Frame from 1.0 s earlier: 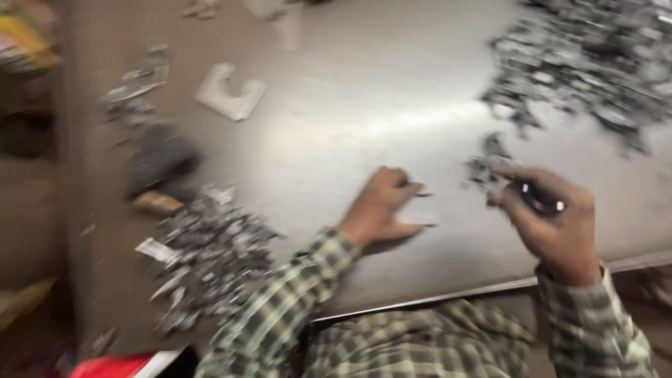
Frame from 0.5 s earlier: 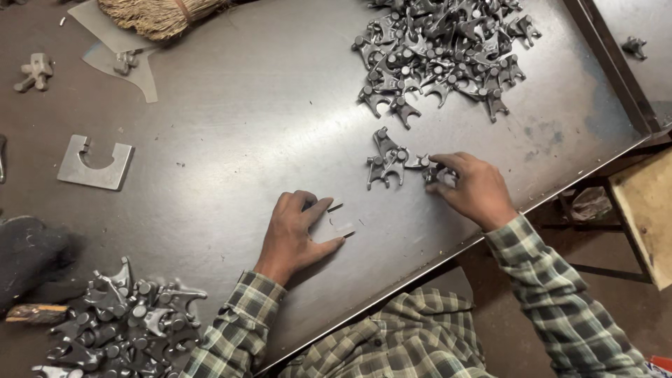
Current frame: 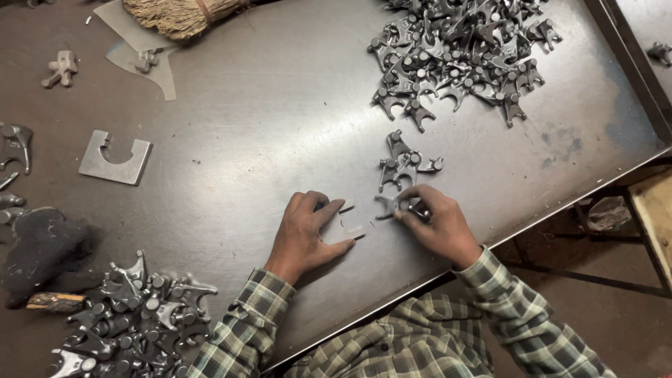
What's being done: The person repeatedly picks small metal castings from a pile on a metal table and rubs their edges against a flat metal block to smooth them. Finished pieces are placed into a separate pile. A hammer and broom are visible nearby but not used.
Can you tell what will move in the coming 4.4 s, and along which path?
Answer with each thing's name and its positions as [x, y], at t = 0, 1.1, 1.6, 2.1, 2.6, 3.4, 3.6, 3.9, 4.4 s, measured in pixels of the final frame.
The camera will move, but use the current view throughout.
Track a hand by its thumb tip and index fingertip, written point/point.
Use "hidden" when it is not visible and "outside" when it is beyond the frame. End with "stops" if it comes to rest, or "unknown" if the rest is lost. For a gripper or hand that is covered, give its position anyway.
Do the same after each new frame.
small forked metal casting: [407, 169] [407, 169] [423, 180] [380, 220] [364, 220] hidden hidden hidden hidden
small forked metal casting: [430, 166] [430, 166] [430, 166] [430, 166] [430, 166] [430, 166] [430, 166] [436, 177] [384, 219]
right hand: [399, 212]/[404, 195] [435, 185]/[436, 180] [421, 187]/[416, 176] [389, 226]/[386, 205] [374, 226]/[370, 207] [592, 104]/[625, 60] [485, 163]/[476, 148] [452, 182]/[435, 165] [386, 228]/[384, 206]

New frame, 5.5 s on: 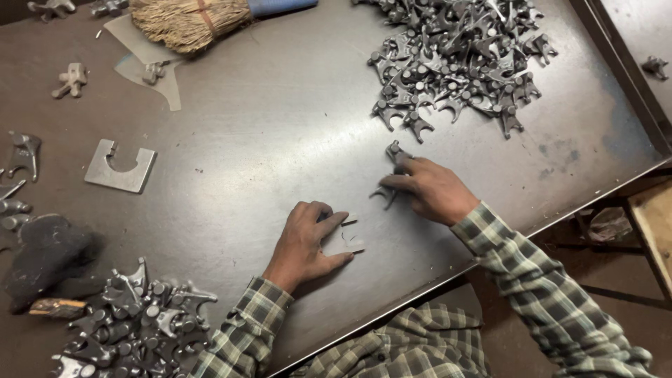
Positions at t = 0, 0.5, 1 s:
small forked metal casting: [387, 191] [361, 230] hidden
right hand: [409, 192]/[384, 178] [377, 239]/[370, 219] [417, 189]/[418, 177]

